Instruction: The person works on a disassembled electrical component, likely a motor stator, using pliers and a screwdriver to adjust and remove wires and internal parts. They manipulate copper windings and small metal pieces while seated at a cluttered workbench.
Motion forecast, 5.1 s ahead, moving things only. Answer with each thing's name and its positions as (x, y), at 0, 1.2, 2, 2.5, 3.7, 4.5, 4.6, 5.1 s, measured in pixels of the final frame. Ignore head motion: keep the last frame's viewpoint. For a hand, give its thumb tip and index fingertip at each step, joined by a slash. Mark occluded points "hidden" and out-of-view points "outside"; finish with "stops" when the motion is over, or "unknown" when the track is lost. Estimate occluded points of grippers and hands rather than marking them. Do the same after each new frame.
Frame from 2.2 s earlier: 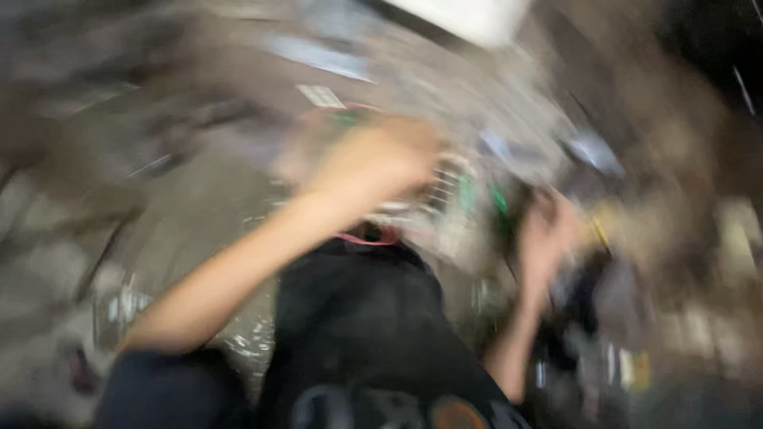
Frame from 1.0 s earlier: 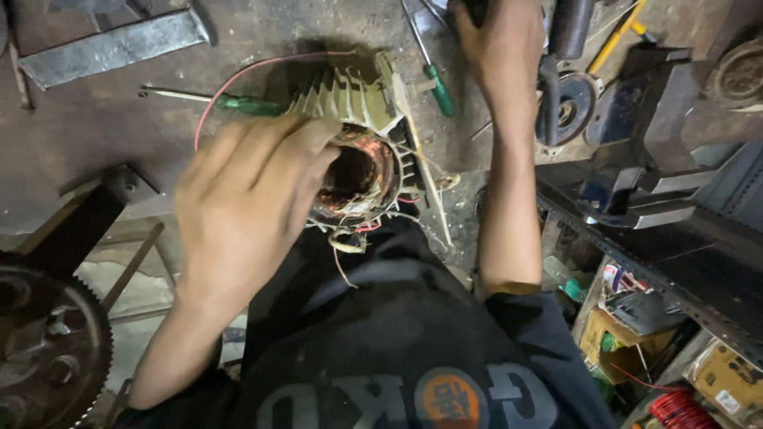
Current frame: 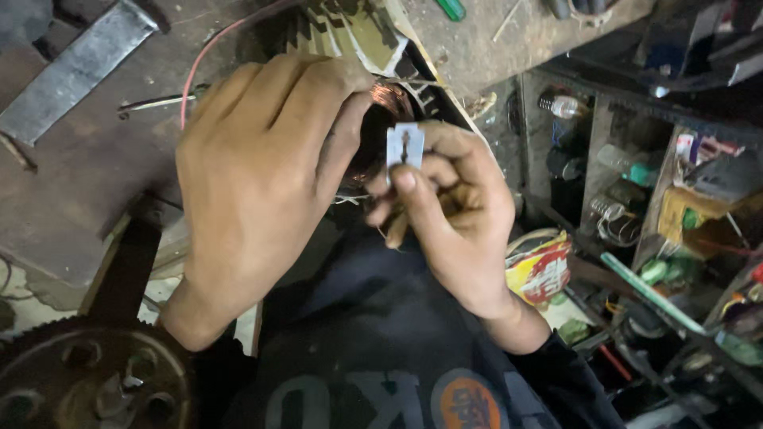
finned motor stator with copper windings: (364, 95) (353, 87) (341, 92) (352, 104) (351, 104) (367, 119) stops
double-edge razor blade: (404, 150) (378, 101) (391, 117) (396, 134) (388, 139) (392, 148) (387, 146) (377, 149)
left hand: (349, 109)/(338, 99) (319, 98)/(312, 81) (344, 123)/(344, 102) (354, 138)/(359, 117) (342, 138)/(342, 125) (362, 152)/(351, 138) (359, 149)/(350, 138) (349, 156)/(347, 139)
right hand: (408, 178)/(413, 137) (377, 118)/(375, 119) (390, 131)/(378, 125) (394, 146)/(385, 146) (385, 151)/(375, 156) (395, 163)/(385, 167) (388, 162)/(376, 165) (379, 165)/(371, 166)

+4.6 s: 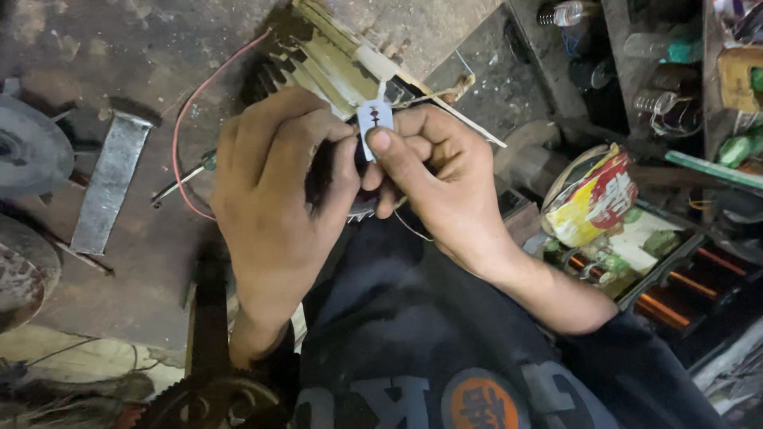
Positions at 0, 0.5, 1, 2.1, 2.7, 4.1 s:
finned motor stator with copper windings: (343, 101) (341, 102) (351, 99) (361, 107) (344, 112) (349, 105)
double-edge razor blade: (376, 124) (367, 130) (368, 121) (344, 132) (360, 141) (351, 141)
left hand: (346, 136)/(331, 129) (341, 147)/(330, 132) (354, 150)/(340, 131) (328, 145)/(318, 134) (325, 153)/(316, 139) (337, 146)/(324, 138)
right hand: (381, 138)/(373, 145) (373, 144)/(368, 149) (375, 136)/(374, 142) (358, 151)/(362, 145) (365, 150)/(370, 150) (361, 161)/(364, 153)

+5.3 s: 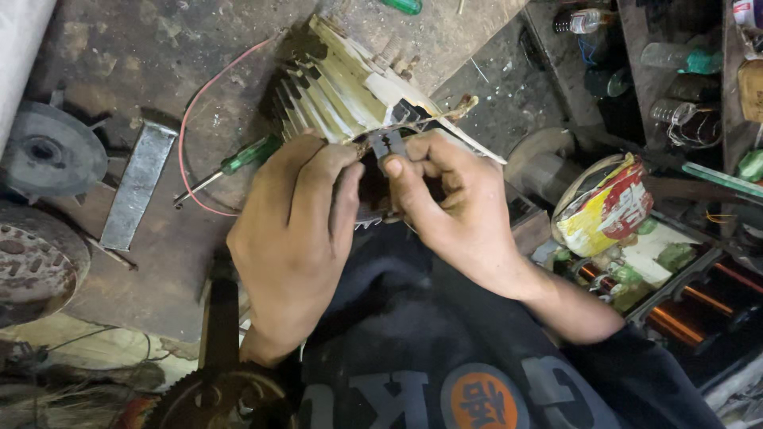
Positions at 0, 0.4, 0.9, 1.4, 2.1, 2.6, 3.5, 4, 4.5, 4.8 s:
double-edge razor blade: (389, 148) (373, 150) (371, 149) (369, 155) (360, 150) (364, 159) (383, 159) (388, 156) (373, 163) (368, 162)
left hand: (352, 168)/(338, 152) (341, 160)/(333, 148) (348, 172)/(330, 152) (350, 161)/(334, 155) (350, 162)/(332, 153) (344, 153)/(334, 149) (341, 158)/(325, 147) (337, 168)/(318, 154) (344, 166)/(332, 149) (345, 158)/(335, 147)
right hand: (392, 164)/(396, 173) (380, 164)/(384, 166) (378, 166)/(385, 169) (374, 168)/(384, 167) (372, 171)/(383, 162) (370, 176)/(376, 161) (390, 173)/(397, 174) (390, 168)/(410, 175) (377, 180)/(393, 175) (367, 178)/(381, 171)

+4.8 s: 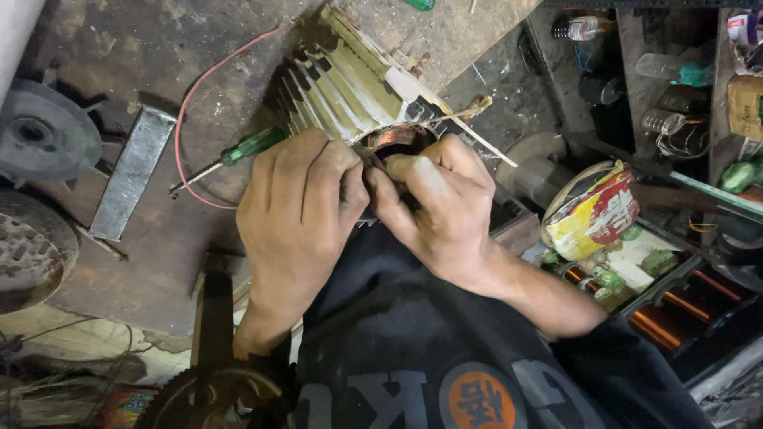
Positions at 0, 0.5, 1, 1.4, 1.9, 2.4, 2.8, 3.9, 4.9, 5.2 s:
double-edge razor blade: (373, 161) (367, 162) (392, 175) (408, 173) (383, 173) (370, 167) (367, 180) (412, 170) (373, 171) (377, 174)
left hand: (350, 156)/(342, 145) (350, 153)/(341, 143) (347, 163)/(338, 148) (364, 161)/(357, 155) (355, 173)/(345, 161) (354, 169)/(341, 162) (348, 176)/(337, 166) (356, 168)/(344, 152) (359, 176)/(344, 165) (359, 181)/(345, 172)
right hand: (371, 177)/(387, 171) (373, 180)/(380, 169) (397, 189)/(408, 181) (409, 186)/(427, 184) (383, 184)/(400, 179) (372, 179)/(388, 178) (371, 191)/(378, 185) (411, 184)/(426, 182) (382, 191)/(385, 184) (386, 179)/(385, 170)

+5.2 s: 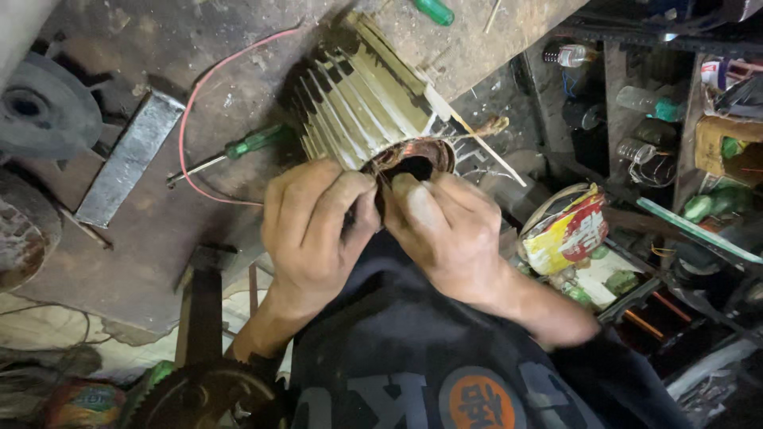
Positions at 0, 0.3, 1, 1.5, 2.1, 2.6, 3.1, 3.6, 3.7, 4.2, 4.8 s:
finned motor stator with copper windings: (378, 118) (376, 119) (370, 134) (361, 115) (365, 116) (370, 112) (366, 109) (371, 112) (370, 115) (375, 128) (383, 126)
double-edge razor blade: (385, 180) (388, 181) (418, 73) outside stops
left hand: (371, 186)/(361, 177) (368, 192)/(354, 182) (265, 111)/(239, 105) (268, 102)/(240, 100) (401, 180)/(401, 144) (398, 187)/(403, 156) (408, 158)/(386, 144) (413, 137)/(393, 117) (415, 169)/(413, 152) (387, 128)/(389, 107) (379, 121)/(386, 102)
right hand: (395, 185)/(397, 178) (392, 196)/(401, 183) outside (433, 176)/(449, 161) (453, 176)/(449, 157) (442, 170)/(443, 160) (421, 165)/(433, 151) (441, 152)/(458, 143) (448, 150)/(464, 140) (474, 125)/(476, 101) (466, 84)/(468, 80)

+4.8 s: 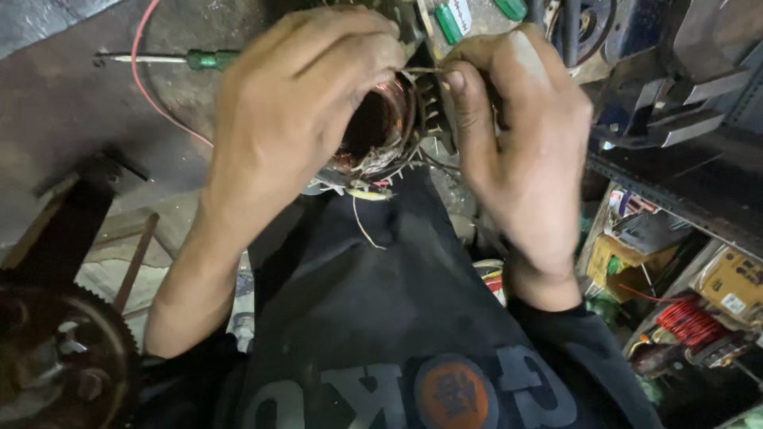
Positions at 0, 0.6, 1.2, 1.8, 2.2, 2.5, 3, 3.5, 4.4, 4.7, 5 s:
finned motor stator with copper windings: (367, 89) (363, 89) (356, 94) (359, 87) (366, 86) (363, 89) (368, 83) (377, 67) (375, 76) (370, 88) (369, 89)
left hand: (366, 81)/(382, 58) (385, 68)/(376, 58) (381, 69)/(381, 56) (367, 61)/(365, 34) (375, 60)/(367, 39) (384, 55)/(370, 42) (351, 70)/(350, 15) (356, 83)/(365, 32) (379, 61)/(382, 26) (363, 68)/(361, 34) (364, 54)/(353, 41)
right hand: (459, 80)/(462, 77) (425, 92)/(429, 79) (436, 92)/(437, 78) (491, 56)/(460, 36) (441, 69)/(441, 58) (440, 80)/(437, 67) (464, 70)/(449, 56) outside (421, 77)/(437, 56) (428, 74)/(423, 51) (431, 76)/(422, 55)

